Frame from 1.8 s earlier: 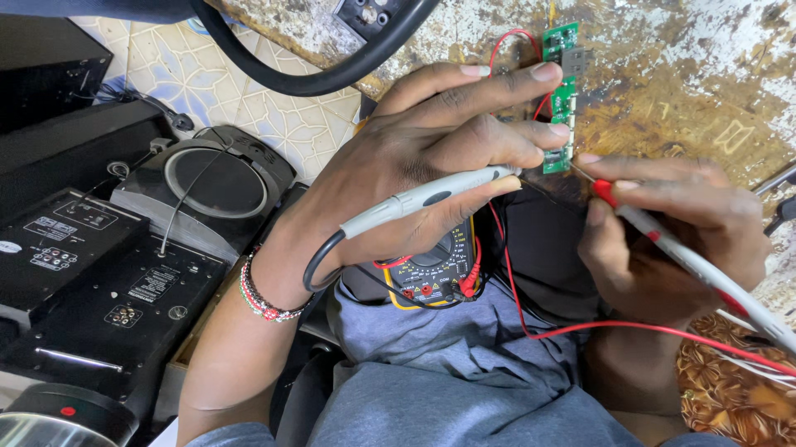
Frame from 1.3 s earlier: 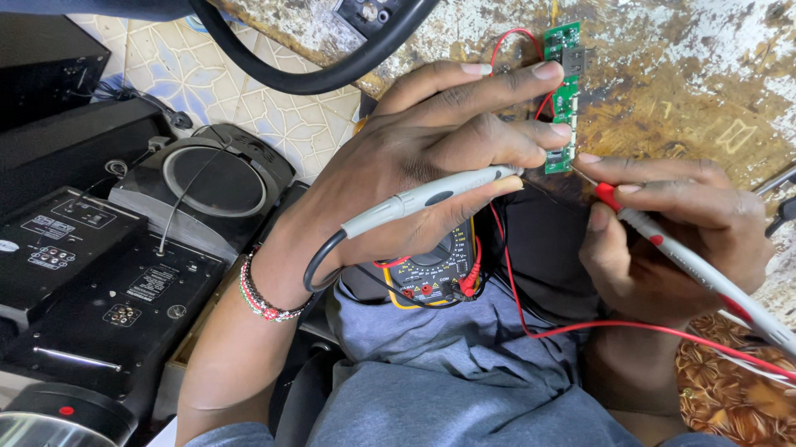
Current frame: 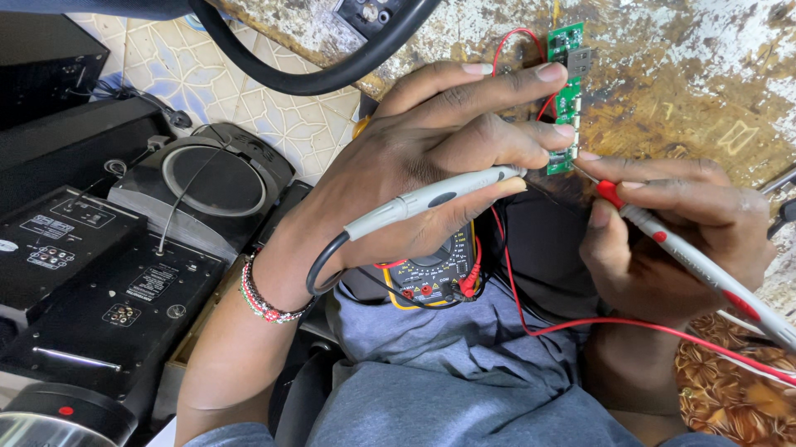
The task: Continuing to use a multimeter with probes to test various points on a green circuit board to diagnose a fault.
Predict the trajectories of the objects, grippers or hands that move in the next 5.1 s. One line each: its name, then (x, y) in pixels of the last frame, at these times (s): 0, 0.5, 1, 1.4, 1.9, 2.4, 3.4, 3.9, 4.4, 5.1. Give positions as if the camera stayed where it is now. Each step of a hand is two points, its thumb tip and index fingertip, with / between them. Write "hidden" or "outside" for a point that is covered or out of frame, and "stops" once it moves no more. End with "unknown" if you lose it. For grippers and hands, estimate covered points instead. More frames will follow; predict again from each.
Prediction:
grey and black multimeter probe: (433, 196) (433, 195) (433, 195) (433, 192) (435, 194) (439, 197) (450, 201) stops

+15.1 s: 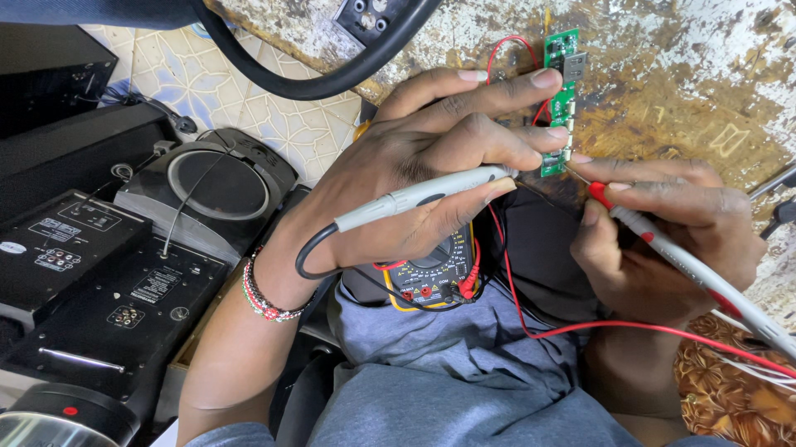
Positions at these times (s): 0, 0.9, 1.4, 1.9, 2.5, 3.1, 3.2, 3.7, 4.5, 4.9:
green circuit board: (560, 103) (560, 103) (559, 103) (560, 102) (577, 104) (585, 101) (585, 101) (593, 94) (571, 101) (571, 102)
grey and black multimeter probe: (423, 194) (425, 194) (424, 194) (424, 192) (417, 220) (394, 239) (402, 257) (429, 278) (437, 258) (433, 246)
grey and red multimeter probe: (687, 264) (687, 266) (686, 266) (687, 266) (696, 272) (725, 278) (718, 275) (715, 270) (703, 266) (664, 289)
left hand: (507, 177)/(546, 153) (507, 174)/(552, 148) (508, 176)/(549, 150) (514, 186)/(551, 149) (519, 216)/(541, 180) (507, 186)/(507, 163) (508, 186)/(522, 173) (521, 227)/(531, 190) (539, 206)/(511, 203) (530, 197)/(567, 134)
right hand: (593, 185)/(606, 190) (594, 185)/(609, 190) (591, 187)/(606, 190) (592, 186)/(606, 192) (589, 188)/(599, 191) (627, 199)/(649, 189) (625, 195)/(644, 184) (615, 194)/(639, 180) (609, 195)/(629, 178) (575, 210)/(598, 207)

